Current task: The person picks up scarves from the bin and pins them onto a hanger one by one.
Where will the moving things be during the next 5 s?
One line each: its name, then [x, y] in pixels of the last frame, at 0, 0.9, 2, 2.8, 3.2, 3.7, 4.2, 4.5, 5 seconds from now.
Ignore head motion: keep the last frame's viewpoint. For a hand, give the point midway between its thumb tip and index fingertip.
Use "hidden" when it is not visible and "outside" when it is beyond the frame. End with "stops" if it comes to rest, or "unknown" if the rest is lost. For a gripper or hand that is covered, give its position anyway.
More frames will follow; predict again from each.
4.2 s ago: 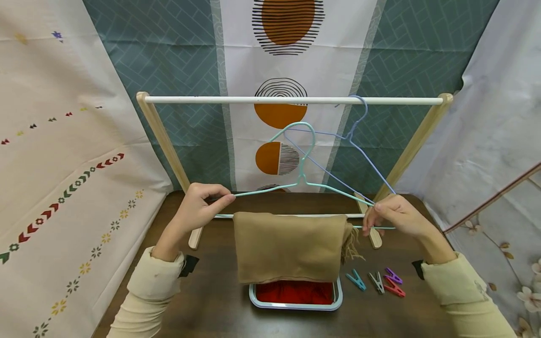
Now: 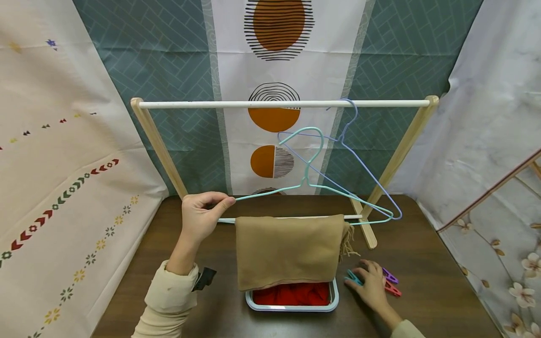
teal clothespin: [354, 277] [362, 265] [370, 248] [363, 246] [360, 242] [352, 233] [339, 223] [323, 221] [296, 222]
right hand: [347, 279] [357, 266] [365, 249] [361, 246] [359, 241] [354, 232] [338, 223] [323, 222] [295, 224]

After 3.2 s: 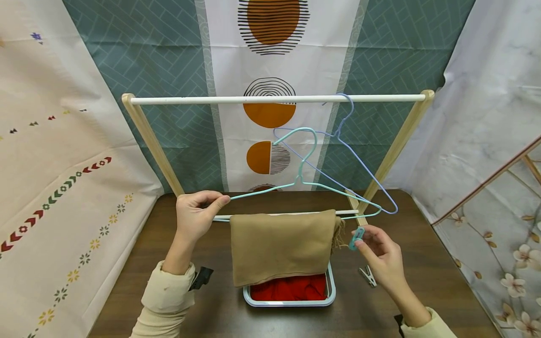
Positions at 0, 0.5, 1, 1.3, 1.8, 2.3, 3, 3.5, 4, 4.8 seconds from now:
teal clothespin: [357, 238] [350, 229] [336, 220] [320, 217] [293, 218] [267, 218] [245, 217] [246, 220] [247, 216] [249, 213]
right hand: [355, 237] [350, 228] [335, 219] [319, 218] [292, 221] [266, 214] [238, 212] [239, 216] [241, 213] [247, 207]

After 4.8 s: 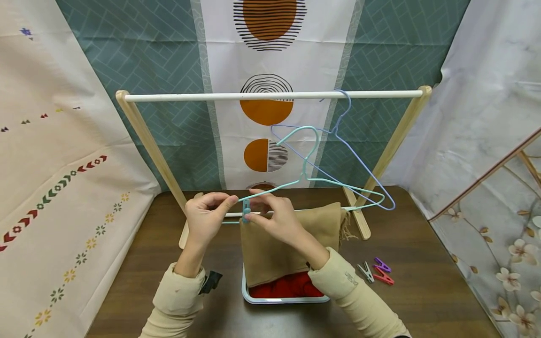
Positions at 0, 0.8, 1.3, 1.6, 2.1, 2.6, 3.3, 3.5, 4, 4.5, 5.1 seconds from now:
mint green hanger: [303, 178] [301, 174] [298, 174] [295, 172] [294, 171] [290, 172] [292, 175] [293, 176] stops
tan fringed scarf: [291, 245] [290, 243] [288, 244] [285, 242] [283, 242] [280, 241] [279, 243] [279, 244] stops
teal clothespin: [246, 211] [245, 212] [242, 209] [239, 208] [236, 208] stops
left hand: [231, 199] [233, 202] [229, 203] [226, 202] [222, 201] [219, 200] [219, 202] stops
right hand: [244, 205] [266, 216] [290, 223] [304, 224] [323, 226] [337, 227] [359, 232] [360, 235] [361, 246] [361, 256] [359, 268]

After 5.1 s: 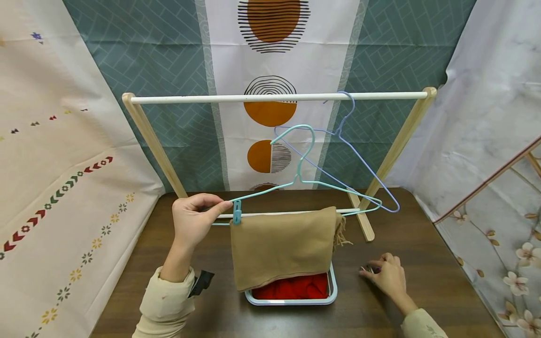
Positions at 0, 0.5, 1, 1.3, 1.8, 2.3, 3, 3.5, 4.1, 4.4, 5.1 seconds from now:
gray clothespin: [369, 271] [366, 270] [365, 270] [365, 267] [365, 266] [365, 259] [368, 253] [371, 242] [366, 235] [363, 232] [358, 227]
right hand: [362, 270] [359, 269] [360, 270] [357, 270] [356, 267] [358, 260] [362, 255] [369, 245] [368, 234] [365, 231] [360, 224]

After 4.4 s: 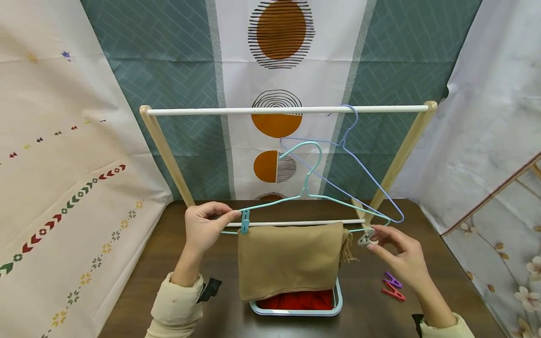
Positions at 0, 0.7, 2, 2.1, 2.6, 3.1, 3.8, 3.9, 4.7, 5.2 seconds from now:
teal clothespin: [245, 222] [246, 222] [245, 220] [245, 221] [245, 221] [244, 221] [241, 221] [240, 221] [237, 211] [238, 205]
gray clothespin: [366, 237] [361, 231] [347, 224] [348, 224] [348, 225] [348, 226] [348, 235] [348, 236] [350, 236] [352, 233]
left hand: [233, 215] [234, 215] [232, 214] [232, 214] [232, 214] [232, 215] [230, 213] [229, 214] [199, 199] [175, 185]
right hand: [369, 238] [365, 231] [357, 223] [361, 224] [369, 215] [360, 212] [360, 223] [361, 224] [367, 222] [369, 218]

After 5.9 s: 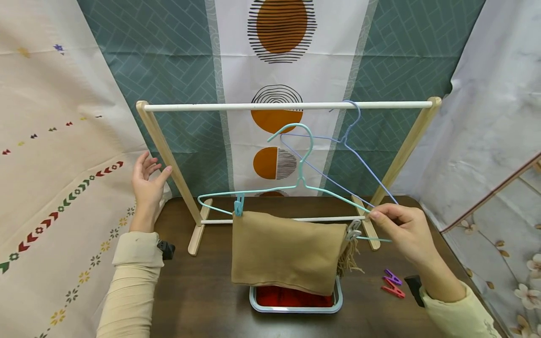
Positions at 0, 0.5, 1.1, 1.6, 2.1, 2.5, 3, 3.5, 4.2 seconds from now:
mint green hanger: [301, 185] [299, 178] [286, 150] [266, 129] [242, 117] [228, 119] [217, 134] [215, 146] [214, 148]
tan fringed scarf: [289, 253] [288, 247] [276, 224] [264, 200] [246, 188] [234, 189] [230, 196] [230, 204] [228, 206]
teal clothespin: [239, 204] [237, 197] [231, 171] [223, 149] [208, 138] [198, 139] [196, 150] [198, 160] [197, 162]
gray clothespin: [353, 230] [351, 224] [337, 201] [315, 179] [288, 171] [272, 167] [260, 177] [257, 186] [256, 189]
left hand: [155, 159] [162, 153] stops
right hand: [369, 217] [368, 210] [350, 187] [324, 165] [295, 152] [276, 152] [261, 165] [257, 175] [259, 183]

